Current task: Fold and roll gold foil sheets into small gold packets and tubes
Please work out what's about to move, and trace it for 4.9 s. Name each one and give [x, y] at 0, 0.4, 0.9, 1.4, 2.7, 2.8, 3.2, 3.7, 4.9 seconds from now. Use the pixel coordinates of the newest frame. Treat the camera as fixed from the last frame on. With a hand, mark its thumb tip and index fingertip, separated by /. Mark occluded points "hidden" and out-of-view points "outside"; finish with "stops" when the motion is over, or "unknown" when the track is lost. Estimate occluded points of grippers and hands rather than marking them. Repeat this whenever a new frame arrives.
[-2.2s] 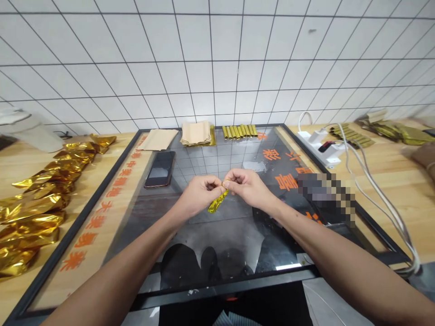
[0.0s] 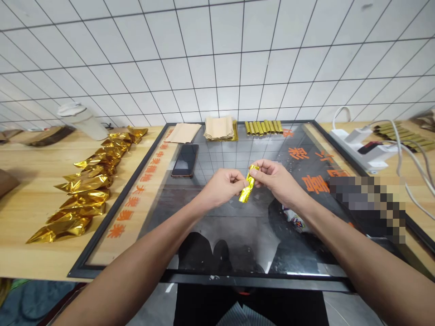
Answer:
small folded gold foil sheet: [248, 185] [252, 181] [250, 173] [247, 166] [247, 163] [246, 163] [239, 168] [243, 175] [252, 177]
left hand: [250, 184]/[244, 189] [250, 189]/[246, 193] [255, 182]/[244, 186] [248, 178]/[244, 185] [254, 182]/[247, 189] [254, 180]/[248, 185] [249, 174]/[243, 177] [246, 169]/[242, 174] [247, 181]/[252, 172]
right hand: [249, 173]/[252, 173] [249, 172]/[254, 174] [245, 177]/[254, 180] [244, 178]/[250, 178] [246, 176]/[251, 178] [246, 177]/[251, 179] [242, 181]/[249, 182] [244, 179]/[251, 183] [251, 175]/[254, 175]

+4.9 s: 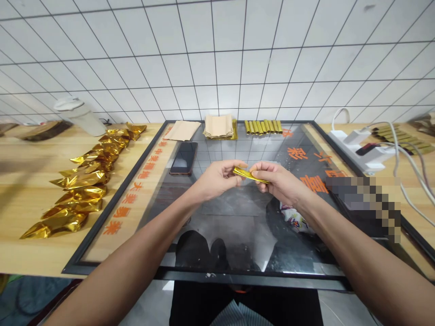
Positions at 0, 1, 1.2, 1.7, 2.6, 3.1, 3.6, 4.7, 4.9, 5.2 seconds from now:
small folded gold foil sheet: [250, 176] [246, 169] [248, 173] [249, 178] [243, 183] [245, 180] [245, 173] stops
left hand: [245, 179]/[250, 171] [243, 173]/[244, 172] [246, 178]/[246, 178] [247, 181]/[246, 184] [251, 178]/[245, 184] [250, 179]/[245, 182] [244, 178]/[242, 180] [242, 176]/[241, 179] [242, 177]/[241, 181] [245, 180]/[243, 181]
right hand: [250, 174]/[253, 174] [253, 165]/[255, 167] [248, 172]/[252, 172] [244, 177]/[251, 175] [246, 175]/[250, 175] [246, 177]/[251, 176] [248, 173]/[252, 173] [249, 175]/[250, 179] [247, 177]/[247, 179] [247, 177]/[248, 182]

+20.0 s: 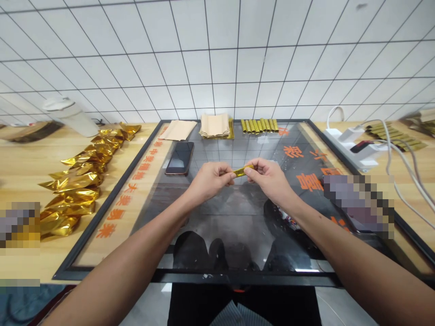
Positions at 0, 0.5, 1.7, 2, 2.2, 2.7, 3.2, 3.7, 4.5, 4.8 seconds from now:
small folded gold foil sheet: [240, 172] [240, 167] [236, 164] [237, 164] [237, 164] [235, 167] [230, 175] [235, 176] [238, 169] [240, 170]
left hand: [237, 174]/[234, 180] [235, 169]/[230, 173] [236, 167]/[230, 154] [238, 169]/[234, 154] [238, 169]/[233, 153] [233, 161]/[231, 154] [232, 166]/[236, 162] [235, 170]/[241, 168] [232, 172]/[241, 169] [233, 173]/[242, 171]
right hand: [243, 169]/[245, 169] [248, 163]/[250, 164] [246, 164]/[246, 168] [248, 161]/[248, 170] [248, 161]/[247, 170] [238, 172]/[239, 179] [239, 173]/[240, 165] [242, 172]/[242, 167] [240, 176]/[244, 163] [241, 174]/[245, 164]

